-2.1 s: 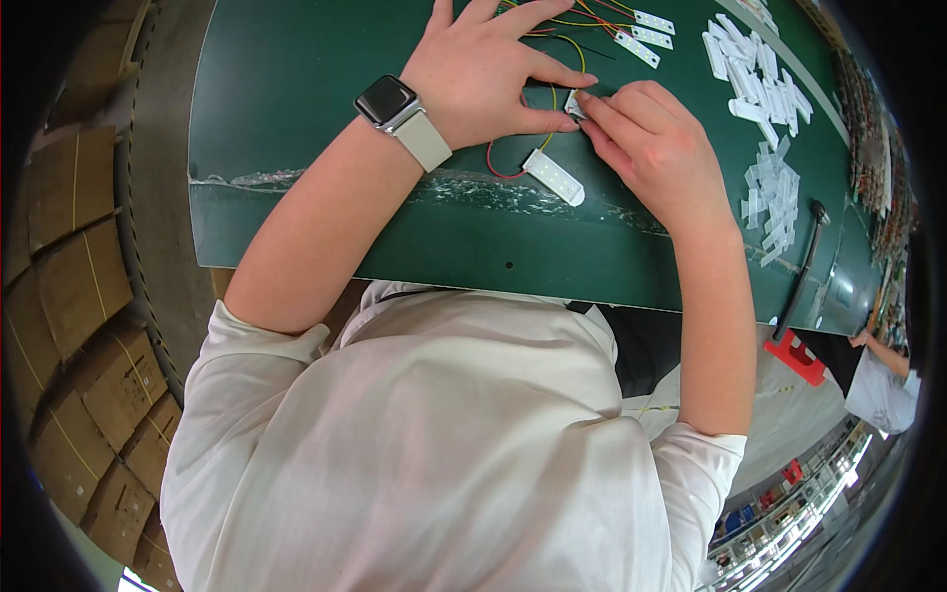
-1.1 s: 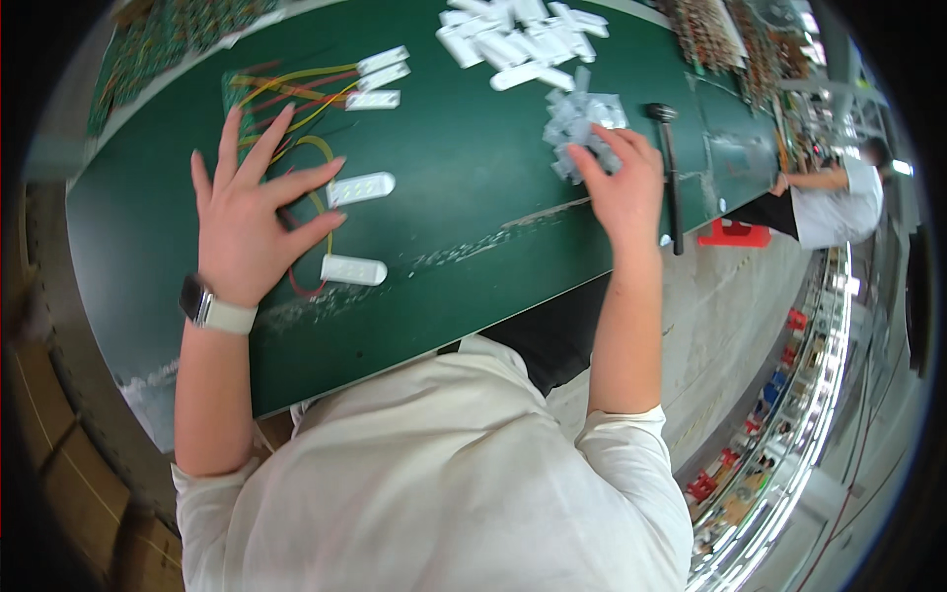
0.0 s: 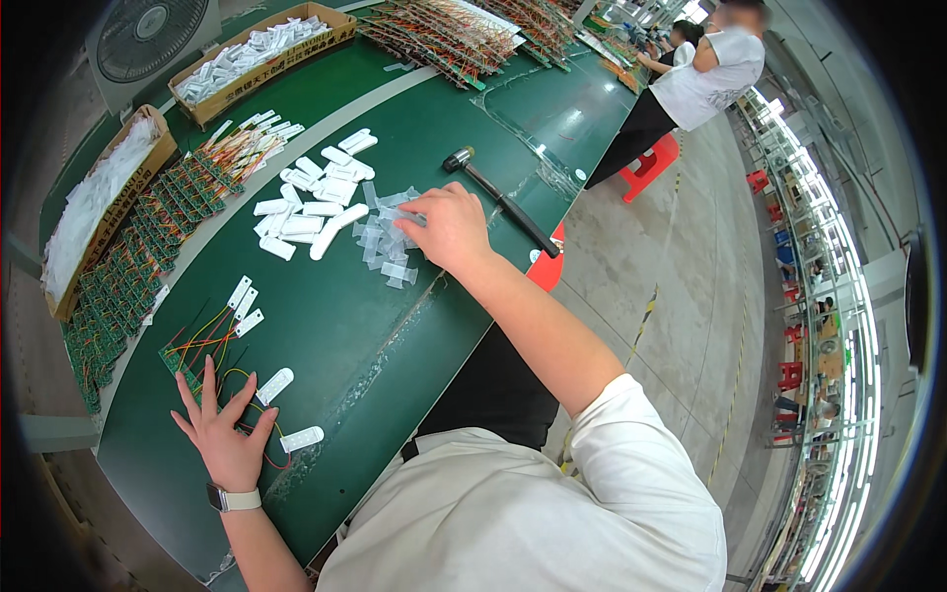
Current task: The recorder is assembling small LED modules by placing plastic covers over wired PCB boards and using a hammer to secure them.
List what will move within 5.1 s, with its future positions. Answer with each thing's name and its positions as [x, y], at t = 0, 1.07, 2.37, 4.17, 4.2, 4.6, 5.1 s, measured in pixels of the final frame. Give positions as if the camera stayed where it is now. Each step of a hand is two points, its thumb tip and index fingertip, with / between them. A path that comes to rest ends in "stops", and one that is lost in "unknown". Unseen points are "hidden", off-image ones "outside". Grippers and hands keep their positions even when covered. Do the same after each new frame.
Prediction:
black-handled hammer: [499, 198] [499, 198] [499, 198] [499, 198] [499, 198] [499, 198] [504, 175]
clear plastic cover: hidden hidden [336, 331] [275, 385] stops
left hand: [268, 416]/[247, 381] [297, 388]/[277, 353] [285, 409]/[262, 376] [282, 404]/[260, 372] [282, 404]/[260, 373] [285, 404]/[262, 371] [271, 416]/[249, 381]

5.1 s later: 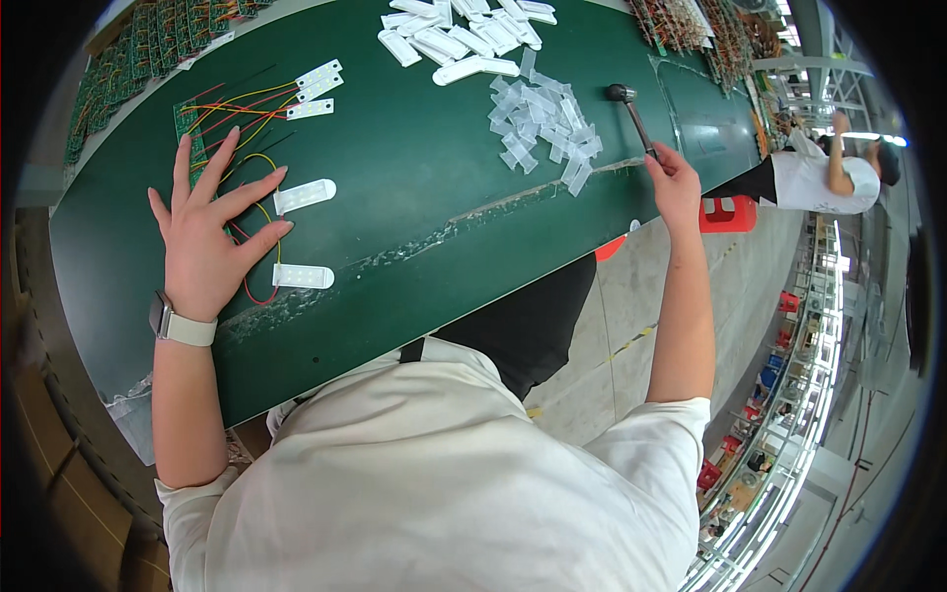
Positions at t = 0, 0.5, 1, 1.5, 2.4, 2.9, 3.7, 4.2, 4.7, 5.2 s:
black-handled hammer: [642, 133] [521, 188] [299, 248] [408, 214] [619, 161] stops
green circuit board strip with wired LED modules: [191, 148] [191, 148] [191, 148] [191, 148] [191, 148] [177, 151] [171, 148] [167, 154] [157, 156] [166, 150]
white plastic housing: hidden hidden hidden hidden [471, 65] [461, 83] [390, 184] [390, 184] hidden hidden
left hand: [270, 229]/[267, 177] [295, 224]/[290, 174] unknown
right hand: [641, 154]/[646, 142] [618, 174]/[613, 138] [430, 247]/[419, 201] [481, 242]/[486, 198] [548, 104]/[549, 79] [466, 93]/[465, 79] [344, 144]/[349, 122] [327, 123]/[328, 109] [328, 164]/[325, 151] [334, 173]/[338, 153]

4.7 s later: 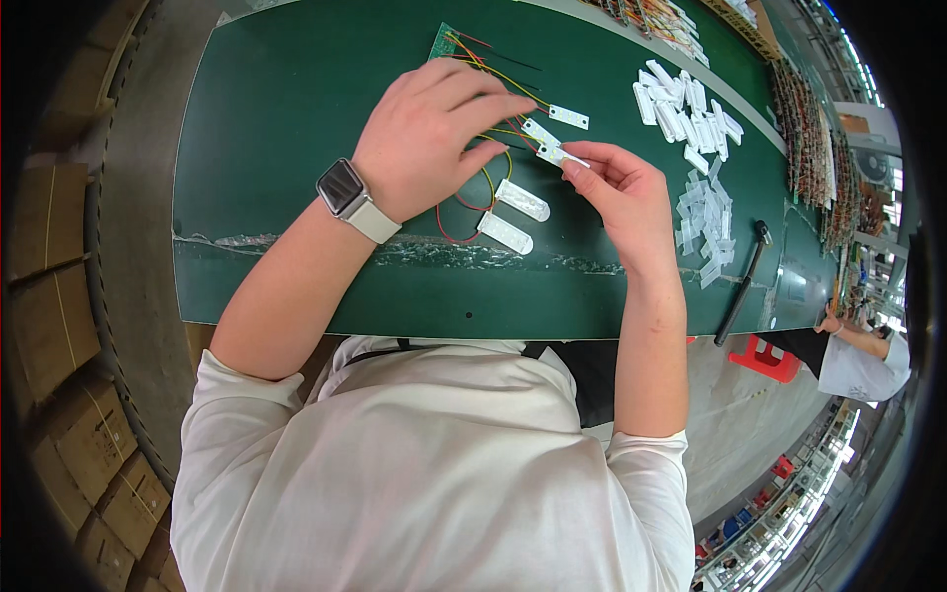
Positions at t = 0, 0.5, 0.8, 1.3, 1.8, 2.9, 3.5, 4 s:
green circuit board strip with wired LED modules: [442, 46] [443, 47] [446, 44] [440, 63] [446, 52] [469, 56] [457, 50] [465, 57]
white plastic housing: hidden hidden hidden hidden hidden [601, 194] [550, 174] [551, 165]
left hand: [496, 136]/[511, 113] [484, 126]/[493, 118] [486, 126]/[498, 115] [514, 167]/[527, 147] [502, 163]/[522, 131] [506, 143]/[520, 137] [500, 145]/[512, 136] [514, 144]/[528, 137]
right hand: [565, 163]/[561, 149] [560, 172]/[564, 156] [564, 160]/[556, 151] [571, 160]/[547, 171] [575, 163]/[560, 197] [599, 215]/[600, 188] [567, 209]/[568, 177] [568, 179]/[582, 134]

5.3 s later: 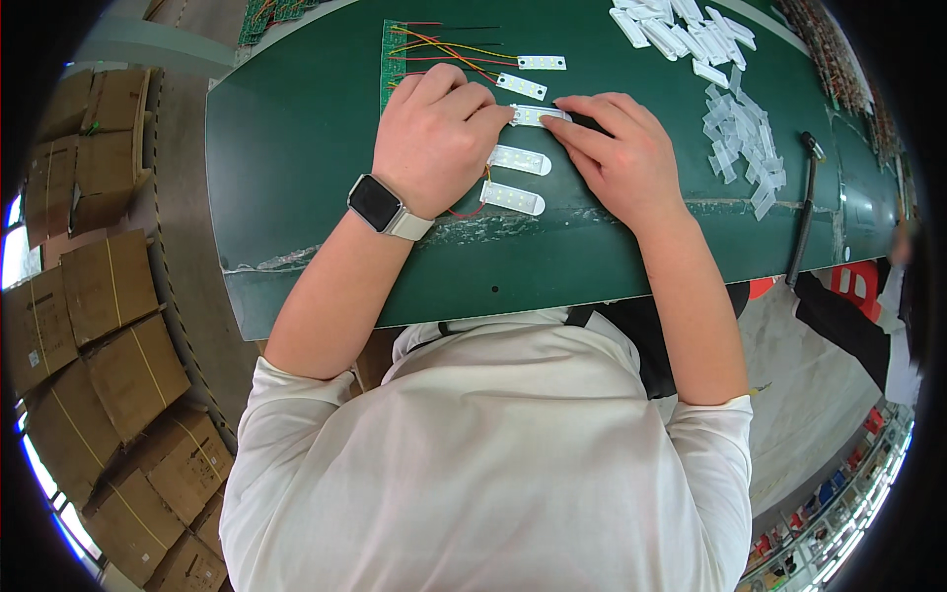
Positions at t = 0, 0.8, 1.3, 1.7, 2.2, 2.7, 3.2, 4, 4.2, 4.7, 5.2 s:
green circuit board strip with wired LED modules: [392, 71] [399, 61] [412, 70] [412, 67] [415, 67] [419, 57] [427, 46] [436, 41] stops
white plastic housing: [540, 117] [532, 117] [525, 117] stops
left hand: [488, 121]/[503, 112] [482, 124]/[467, 127] [492, 134]/[485, 125] [495, 126]/[503, 100] [507, 139]/[515, 101] [500, 131]/[511, 98] [511, 136]/[513, 93] [504, 135]/[509, 94] [507, 141]/[510, 98] [509, 138]/[509, 90] [483, 132]/[496, 81]
right hand: [568, 139]/[551, 124] [552, 136]/[538, 122] [552, 135]/[536, 121] [555, 140]/[534, 123] [553, 138]/[532, 121] [553, 136]/[534, 122] [553, 135]/[534, 122] [547, 133]/[536, 120] [546, 134]/[536, 121] [545, 130]/[535, 118] [540, 129]/[537, 110]

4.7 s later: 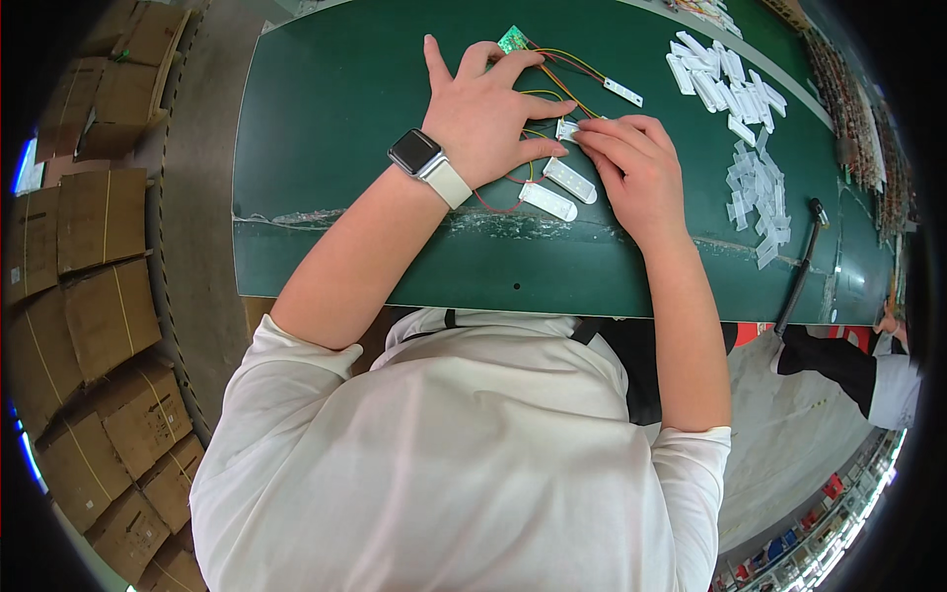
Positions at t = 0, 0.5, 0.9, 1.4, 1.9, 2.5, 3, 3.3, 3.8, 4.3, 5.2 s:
black-handled hammer: [802, 265] [802, 265] [802, 265] [802, 265] [802, 265] [802, 265] [802, 265] [802, 265] [801, 262] [840, 282] [644, 179]
clear plastic cover: hidden hidden hidden [759, 170] [673, 170] [587, 133] [586, 134] [583, 135] stops
left hand: [553, 149]/[563, 105] [529, 139]/[552, 94] [526, 139]/[551, 94] [521, 142]/[545, 97] [543, 143]/[569, 97] [563, 153]/[570, 105] unknown
right hand: [588, 150]/[582, 136] [586, 147]/[588, 129] [754, 180]/[765, 168] [752, 179]/[764, 179] [677, 187]/[687, 174] [594, 146]/[598, 126] [588, 147]/[591, 129] [585, 149]/[591, 125] [784, 271]/[803, 274] [839, 283]/[823, 267] [649, 243]/[647, 221]

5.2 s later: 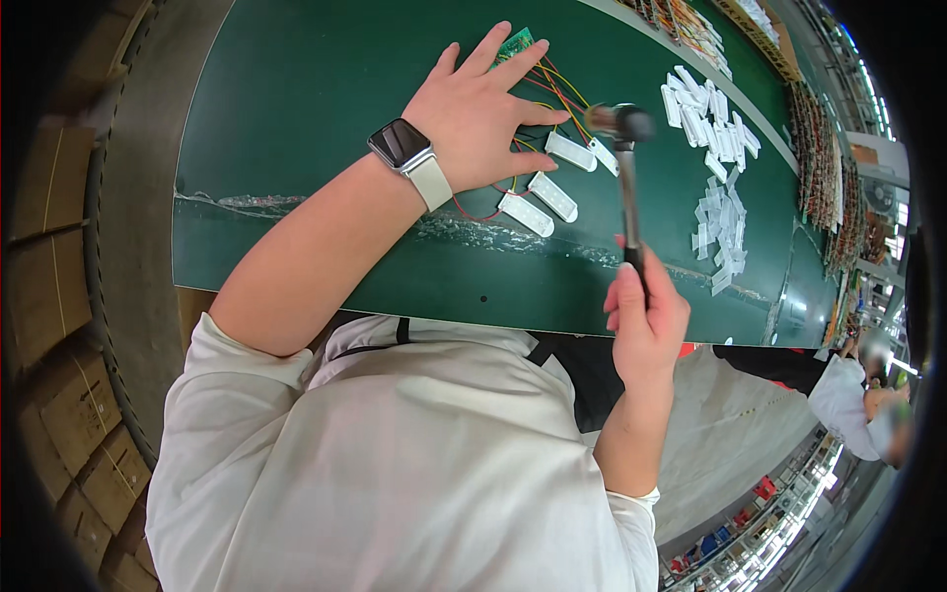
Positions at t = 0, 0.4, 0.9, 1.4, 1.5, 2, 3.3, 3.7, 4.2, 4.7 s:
black-handled hammer: [629, 204] [596, 208] [719, 251] [767, 294] [760, 288] [749, 302] stops
green circuit board strip with wired LED modules: [515, 49] [515, 49] [515, 49] [515, 49] [495, 50] [449, 97] [419, 122] [415, 133] [411, 148] [409, 129]
white plastic housing: [670, 107] [670, 107] [670, 107] [670, 107] [670, 107] [670, 107] [670, 107] [670, 107] [672, 110] [605, 111]
left hand: [540, 159]/[553, 112] [547, 158]/[561, 109] [538, 147]/[553, 99] [518, 136]/[538, 85] [503, 109]/[526, 61] [453, 68]/[467, 28] [447, 52]/[442, 36] [484, 55]/[492, 30] [536, 87]/[531, 83] [528, 71]/[519, 66]
right hand: [622, 266]/[619, 243] [615, 263]/[613, 240] [685, 299]/[679, 271] [753, 312]/[761, 312] [747, 308]/[758, 307] [630, 145]/[638, 127] [587, 124]/[594, 118] [565, 100]/[572, 84] [652, 116]/[668, 104] [613, 123]/[618, 95]

